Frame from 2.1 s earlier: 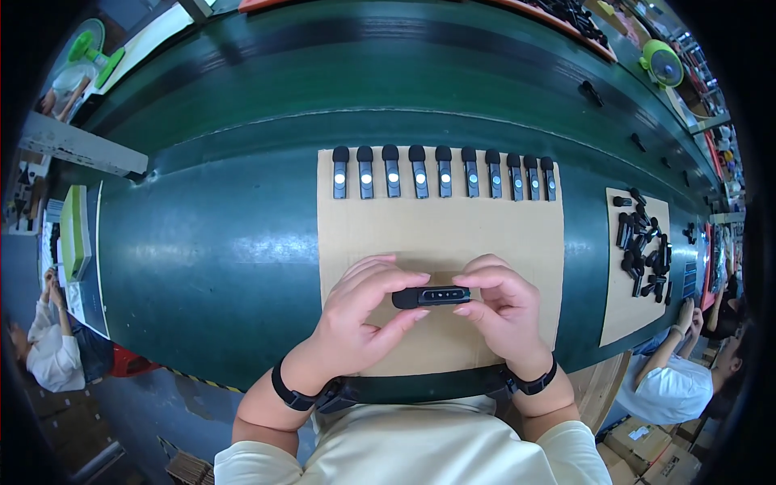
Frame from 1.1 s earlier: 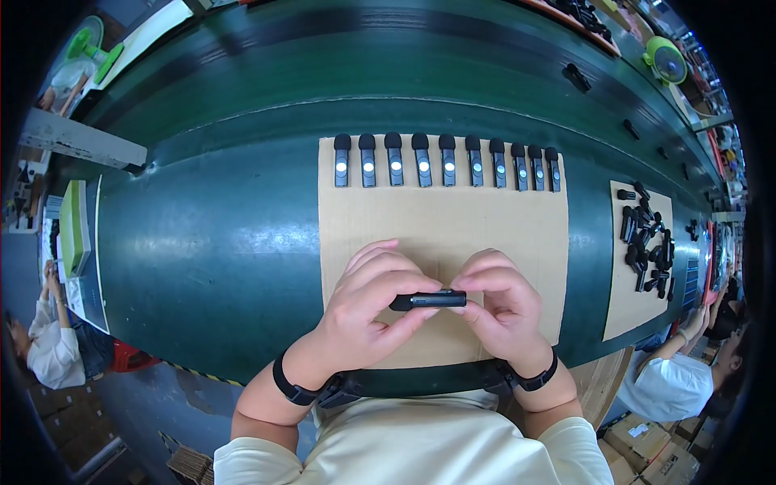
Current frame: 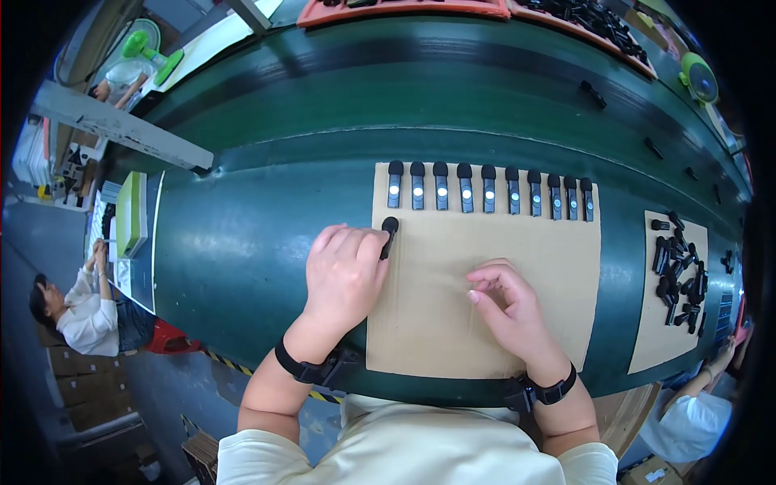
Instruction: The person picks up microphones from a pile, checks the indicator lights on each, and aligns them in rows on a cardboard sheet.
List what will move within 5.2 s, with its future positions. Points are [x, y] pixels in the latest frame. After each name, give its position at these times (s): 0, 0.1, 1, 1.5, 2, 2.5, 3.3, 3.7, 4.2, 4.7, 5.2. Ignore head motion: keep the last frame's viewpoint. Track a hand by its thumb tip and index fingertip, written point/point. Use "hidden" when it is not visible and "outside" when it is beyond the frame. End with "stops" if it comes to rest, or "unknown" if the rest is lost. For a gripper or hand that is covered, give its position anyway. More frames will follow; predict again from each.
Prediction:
black clip-on microphone: [654, 148] [654, 148] [654, 148] [654, 148] [622, 134] [530, 203] [432, 289] [407, 275] [396, 289] [431, 290] [433, 293]
black clip-on microphone: [593, 95] [593, 95] [593, 95] [593, 95] [593, 95] [593, 95] [498, 66] [465, 70] [497, 279] [505, 292] [496, 299]
left hand: [376, 254]/[385, 238] [379, 257]/[386, 240] [385, 262]/[388, 236] [439, 303]/[450, 274] [435, 293]/[434, 268] [471, 276]/[472, 247] [452, 314]/[451, 295] [443, 306]/[441, 288] [431, 301]/[428, 277] [423, 305]/[420, 283] [432, 315]/[432, 290]

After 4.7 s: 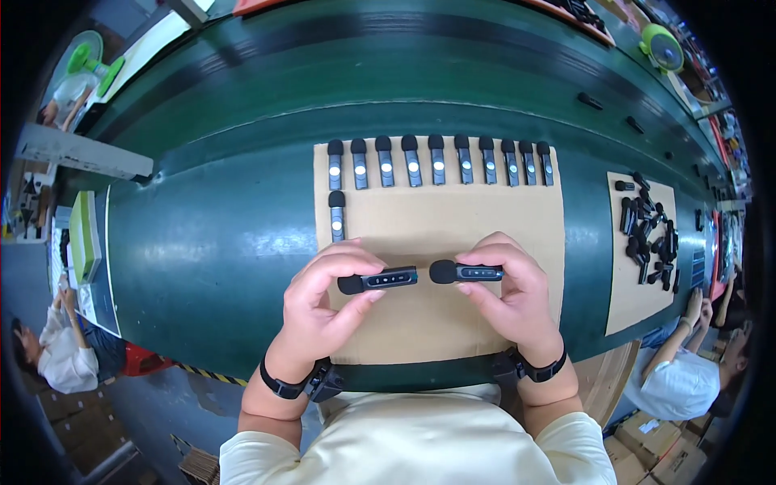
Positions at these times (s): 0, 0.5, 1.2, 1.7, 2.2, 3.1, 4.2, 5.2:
black clip-on microphone: [377, 280] [386, 287] [387, 292] [388, 288] [410, 297] [366, 246] [361, 211] [363, 216]
black clip-on microphone: [467, 272] [460, 280] [461, 286] [455, 286] [434, 292] [412, 267] [389, 212] [389, 213]
black clip-on microphone: [589, 101] [589, 101] [589, 101] [589, 101] [589, 101] [589, 101] [589, 101] [426, 59]
left hand: [380, 291]/[374, 268] [391, 300]/[387, 274] [395, 304]/[388, 281] [389, 297]/[396, 275] [404, 302]/[412, 282] [366, 260]/[370, 244] [368, 253]/[376, 238] [384, 268]/[384, 258]
right hand: [460, 286]/[462, 260] [457, 295]/[460, 270] [456, 299]/[459, 275] [460, 297]/[467, 265] [442, 298]/[437, 271] [431, 273]/[425, 250] [411, 248]/[401, 230] [451, 75]/[444, 61]

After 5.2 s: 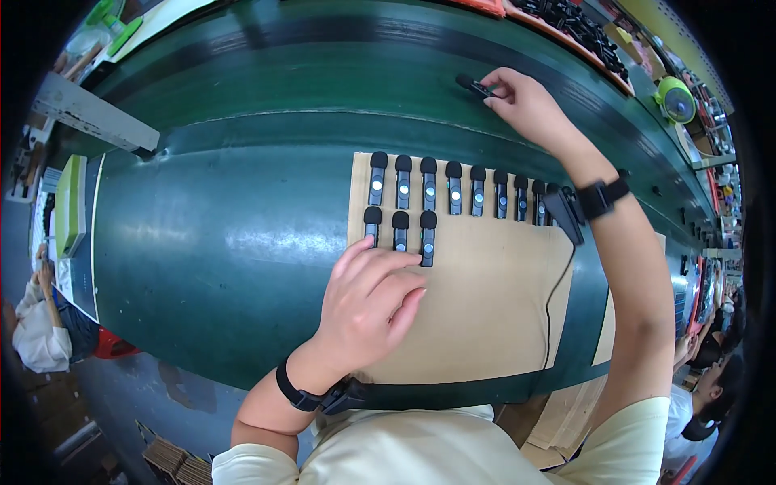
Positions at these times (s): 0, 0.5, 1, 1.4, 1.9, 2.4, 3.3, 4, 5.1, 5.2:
black clip-on microphone: [477, 87] [461, 318] [465, 322] [460, 326] [454, 329] [466, 274] [455, 243] stops
left hand: [414, 292]/[418, 283] [420, 318]/[424, 288] [429, 327]/[434, 298] [432, 329]/[438, 308] [435, 331]/[438, 311] [432, 329]/[432, 306] [430, 324]/[426, 306] [431, 318]/[421, 302] [353, 140]/[347, 136] [348, 106]/[343, 100]
right hand: [491, 106]/[486, 90] [456, 323]/[452, 294] [455, 326]/[465, 297] [454, 330]/[464, 305] [453, 331]/[461, 310] [470, 285]/[472, 270] [457, 275]/[458, 257] [490, 294]/[501, 275] unknown

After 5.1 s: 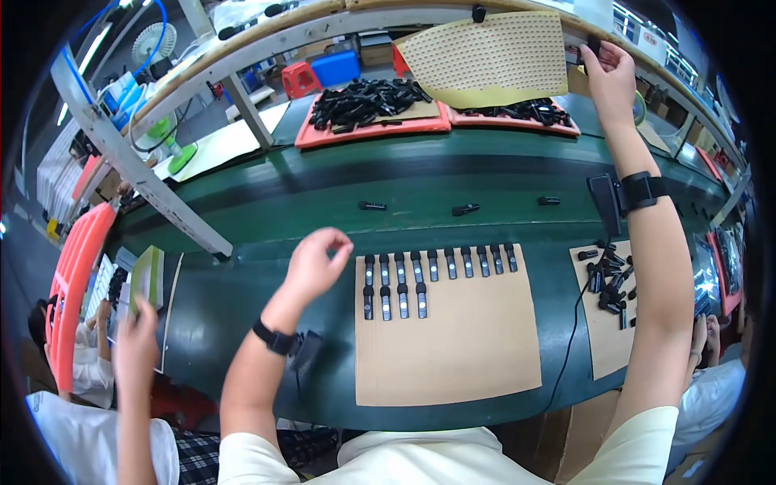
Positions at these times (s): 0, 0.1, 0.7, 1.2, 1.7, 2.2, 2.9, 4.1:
black clip-on microphone: [372, 206] [372, 206] [356, 206] [505, 215] hidden hidden [569, 303] [569, 303]
black clip-on microphone: [466, 210] [466, 210] [446, 211] [573, 230] [572, 263] [570, 275] [567, 295] [567, 295]
black clip-on microphone: [593, 47] [590, 50] hidden hidden hidden [583, 48] [588, 149] [413, 208]
left hand: [347, 248]/[344, 246] [345, 229]/[342, 226] [345, 218]/[346, 208] [487, 227]/[485, 214] [565, 305]/[566, 297] [579, 306]/[580, 291] [554, 240]/[553, 223] [395, 212]/[407, 204]
right hand: [582, 47]/[599, 49] [580, 63]/[599, 66] [458, 218]/[455, 207] [576, 240]/[577, 233] [580, 262]/[581, 252] [575, 54]/[591, 48] [607, 132]/[592, 105] [542, 171]/[539, 159]

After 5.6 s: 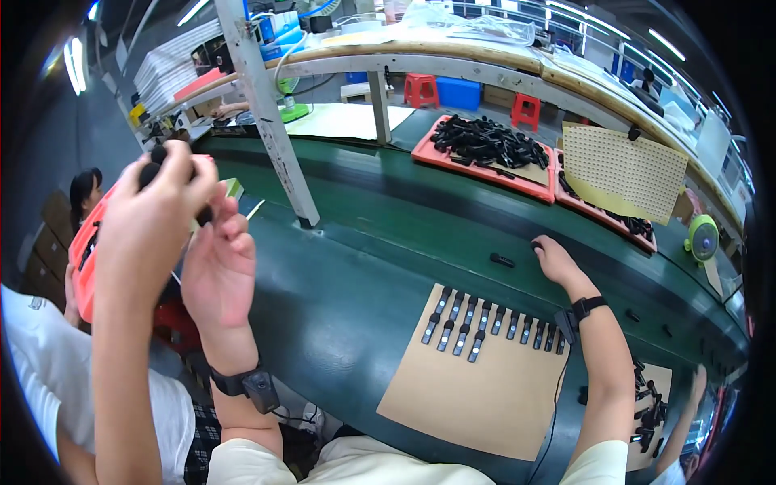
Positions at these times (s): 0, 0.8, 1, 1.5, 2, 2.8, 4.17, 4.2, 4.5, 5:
black clip-on microphone: [502, 259] [474, 250] [459, 271] [453, 390] [462, 404] [455, 406] [486, 352] stops
black clip-on microphone: [537, 246] [495, 242] [502, 272] [499, 394] [509, 412] [503, 419] [485, 371] [485, 370] [489, 369] [473, 389]
left hand: [189, 219]/[215, 187] [343, 303]/[347, 288] [394, 321]/[399, 300] [447, 387]/[457, 365] [457, 408]/[462, 386] [459, 411]/[467, 392] [415, 406]/[429, 388] [415, 406]/[429, 388] [422, 401]/[436, 383] [452, 400]/[463, 378]
right hand: [536, 249]/[535, 242] [483, 255]/[488, 245] [475, 284]/[474, 272] [470, 398]/[473, 380] [471, 413]/[484, 395] [469, 413]/[481, 401] [485, 379]/[487, 361] [486, 378]/[488, 360] [487, 380]/[490, 355] [463, 408]/[473, 385]

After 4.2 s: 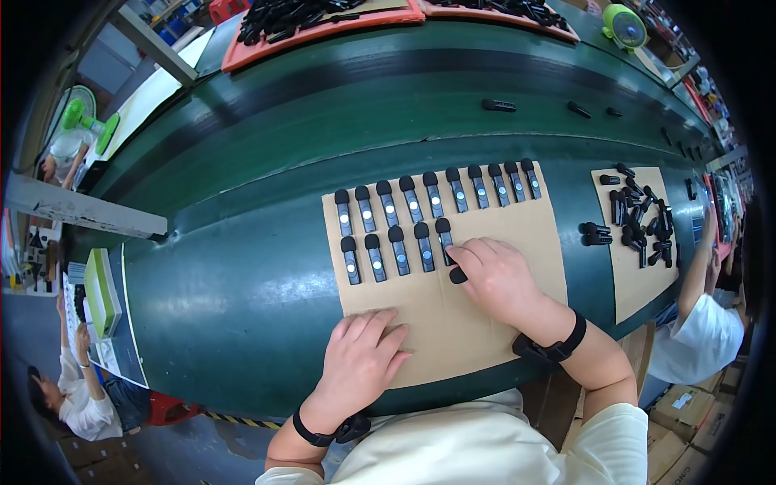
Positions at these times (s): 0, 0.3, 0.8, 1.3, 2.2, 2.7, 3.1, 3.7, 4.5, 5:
black clip-on microphone: [460, 275] [465, 278] [463, 344] [463, 359] [467, 347] [475, 247] [468, 234] stops
black clip-on microphone: [498, 105] [498, 105] [498, 105] [498, 105] [498, 105] [498, 105] [498, 105] [498, 105] [351, 146] [416, 312]
black clip-on microphone: [578, 109] [578, 109] [578, 109] [578, 109] [578, 109] [578, 109] [578, 109] [491, 98] [495, 182] [501, 285]
left hand: [402, 357]/[404, 331] [406, 353]/[407, 325] [441, 360]/[438, 333] [452, 368]/[447, 337] [439, 354]/[441, 336] [414, 358]/[416, 338] [412, 357]/[413, 337] [303, 154]/[300, 144] [344, 171]/[340, 152] [402, 309]/[387, 283]
right hand: [464, 274]/[454, 254] [468, 281]/[455, 253] [461, 358]/[457, 326] [463, 363]/[469, 341] [467, 349]/[472, 330] [487, 273]/[483, 262] [482, 261]/[476, 253] [506, 133]/[501, 113] [489, 202]/[486, 174] [484, 297]/[489, 270]

